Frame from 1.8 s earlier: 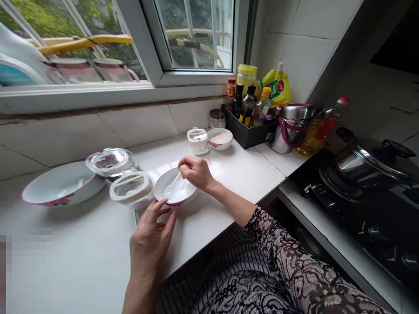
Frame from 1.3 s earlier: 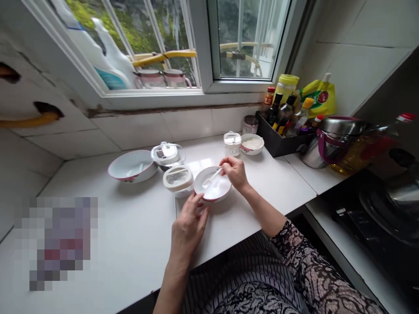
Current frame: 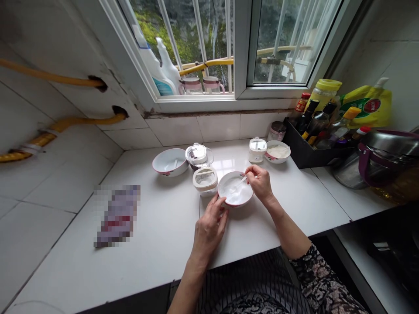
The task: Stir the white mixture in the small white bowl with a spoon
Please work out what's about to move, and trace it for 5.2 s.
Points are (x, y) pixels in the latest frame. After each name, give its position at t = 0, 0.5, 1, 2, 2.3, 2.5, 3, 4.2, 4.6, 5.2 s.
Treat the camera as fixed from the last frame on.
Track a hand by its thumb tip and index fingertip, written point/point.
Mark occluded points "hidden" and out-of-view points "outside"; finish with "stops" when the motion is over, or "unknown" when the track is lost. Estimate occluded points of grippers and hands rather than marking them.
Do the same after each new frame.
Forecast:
small white plastic spoon: (240, 185) (240, 181) (242, 175) (233, 181) (231, 183) (233, 183) (235, 180) (237, 177) (221, 168) (237, 176)
right hand: (249, 173)/(245, 176) (251, 173)/(247, 175) (249, 165)/(246, 165) (239, 175)/(235, 178) (238, 176)/(234, 179) (239, 176)/(235, 181) (245, 171)/(241, 173) (248, 168)/(246, 169) (233, 166)/(229, 165) (243, 172)/(238, 175)

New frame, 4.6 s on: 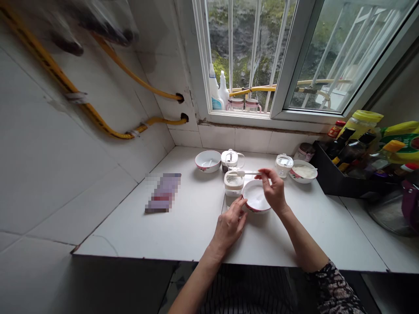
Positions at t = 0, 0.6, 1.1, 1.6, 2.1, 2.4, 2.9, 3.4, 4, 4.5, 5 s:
small white plastic spoon: (249, 174) (261, 185) (259, 187) (261, 180) (247, 175) (262, 187) (259, 192) (261, 187) (244, 177) (257, 184) (255, 190)
right hand: (261, 174)/(256, 173) (267, 183)/(262, 184) (269, 182)/(265, 183) (271, 176)/(268, 176) (261, 178)/(254, 179) (270, 181)/(266, 184) (264, 185)/(261, 189) (271, 181)/(268, 182) (255, 178)/(249, 177) (265, 181)/(260, 183) (264, 185)/(258, 187)

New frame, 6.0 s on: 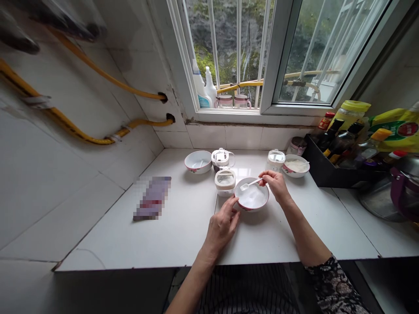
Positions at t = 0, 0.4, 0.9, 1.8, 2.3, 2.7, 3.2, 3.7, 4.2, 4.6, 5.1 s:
small white plastic spoon: (251, 183) (234, 173) (252, 187) (250, 192) (251, 187) (250, 179) (239, 174) (247, 190) (251, 187) (250, 184) (232, 177)
right hand: (263, 177)/(259, 177) (247, 172)/(242, 173) (258, 180)/(254, 183) (255, 184)/(251, 188) (260, 180)/(256, 181) (260, 174)/(258, 174) (253, 175)/(246, 175) (253, 184)/(249, 187) (259, 181)/(255, 183) (262, 178)/(259, 178) (244, 177)/(237, 179)

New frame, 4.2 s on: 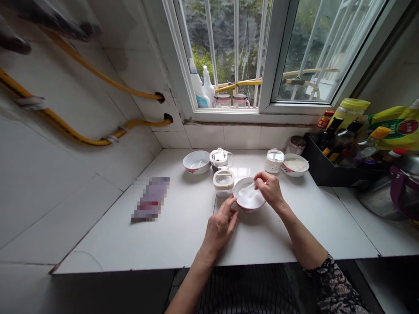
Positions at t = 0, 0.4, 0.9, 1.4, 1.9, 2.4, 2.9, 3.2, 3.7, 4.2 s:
small white plastic spoon: (249, 187) (249, 184) (230, 178) (252, 192) (252, 188) (252, 184) (251, 189) (251, 185) (228, 179) (253, 181)
right hand: (258, 181)/(253, 183) (261, 178)/(258, 178) (242, 177)/(235, 179) (256, 185)/(253, 190) (261, 180)/(257, 182) (264, 177)/(260, 177) (257, 182)/(253, 184) (261, 178)/(257, 178) (241, 178)/(234, 181) (258, 179)/(253, 181)

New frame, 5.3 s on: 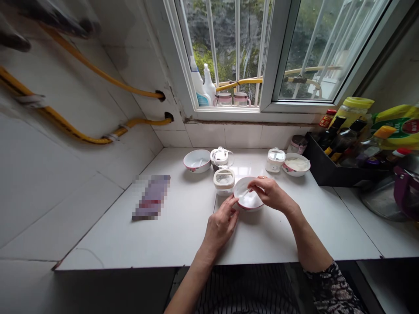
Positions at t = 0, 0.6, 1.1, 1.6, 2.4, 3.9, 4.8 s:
small white plastic spoon: (244, 193) (253, 189) (249, 190) (253, 188) (256, 185) stops
right hand: (255, 184)/(249, 189) (260, 186)/(254, 192) (257, 185)/(250, 189) (263, 182)/(258, 186) (265, 178)/(262, 180) (258, 179)/(253, 182) (262, 179)/(257, 180)

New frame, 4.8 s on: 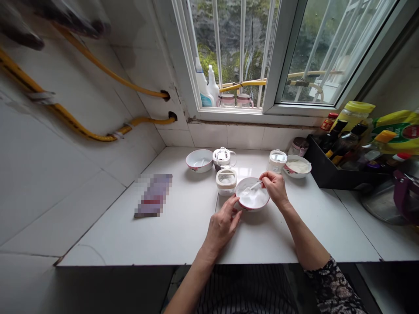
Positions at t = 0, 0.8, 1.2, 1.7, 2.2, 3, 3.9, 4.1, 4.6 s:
small white plastic spoon: (254, 186) (254, 186) (253, 181) (229, 175) (229, 174) (255, 181) (253, 186) (253, 184) (238, 172)
right hand: (264, 180)/(259, 181) (263, 181)/(259, 182) (263, 177)/(260, 177) (240, 173)/(233, 178) (239, 170)/(232, 174) (265, 174)/(261, 175) (263, 180)/(259, 181) (264, 179)/(261, 179) (248, 170)/(244, 171)

